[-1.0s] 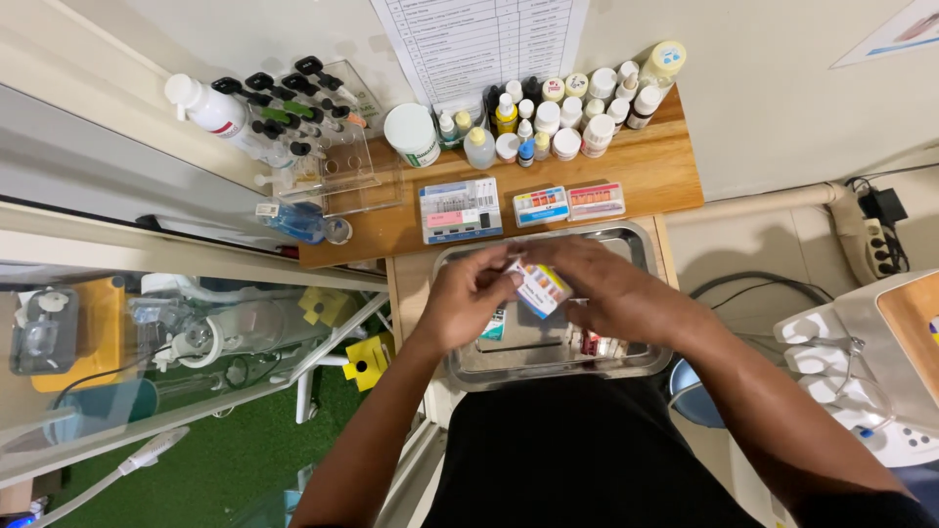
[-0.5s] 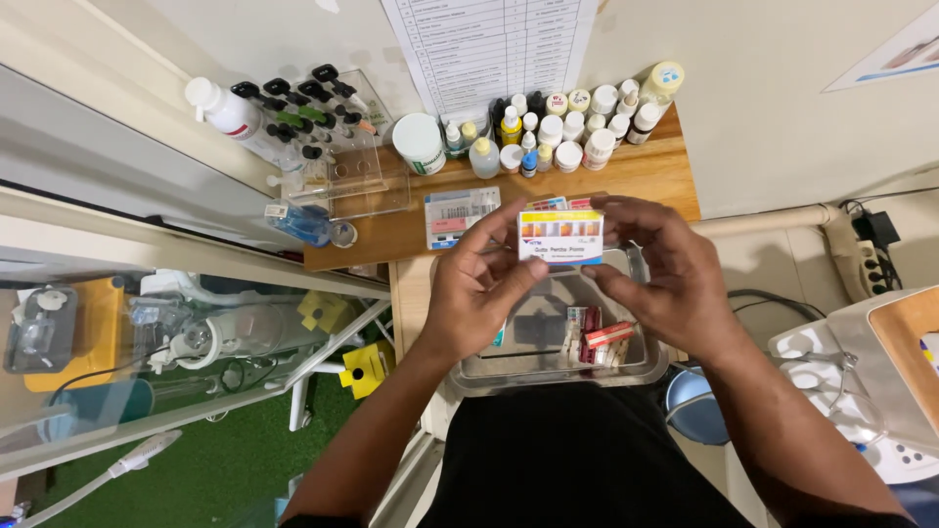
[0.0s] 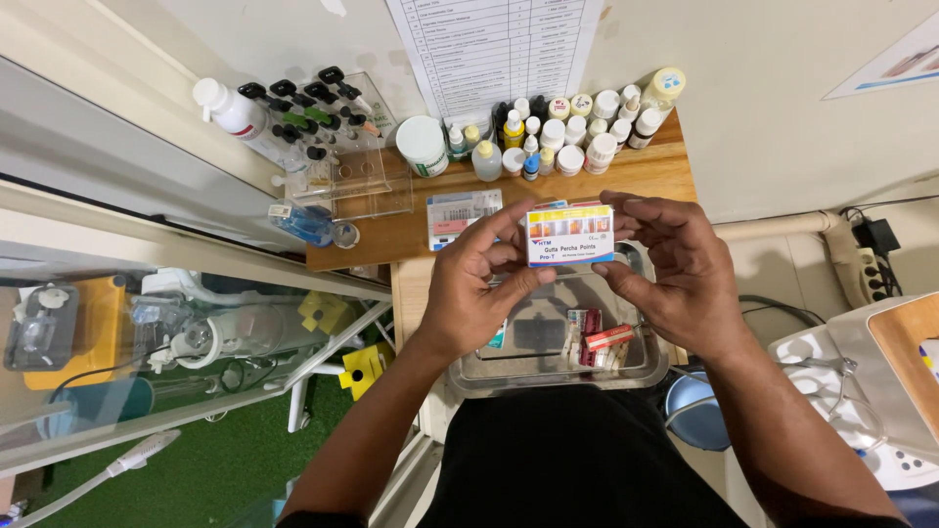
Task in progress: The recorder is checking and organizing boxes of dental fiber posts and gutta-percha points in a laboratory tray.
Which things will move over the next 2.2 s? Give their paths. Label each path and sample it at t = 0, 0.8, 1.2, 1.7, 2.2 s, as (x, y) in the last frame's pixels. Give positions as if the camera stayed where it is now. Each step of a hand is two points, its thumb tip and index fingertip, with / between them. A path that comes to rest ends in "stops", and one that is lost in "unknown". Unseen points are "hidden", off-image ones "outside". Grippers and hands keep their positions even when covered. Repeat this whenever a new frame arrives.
right hand: (604, 272)/(632, 210) (606, 269)/(635, 208) (606, 271)/(637, 209) (608, 273)/(637, 212) (612, 280)/(647, 227)

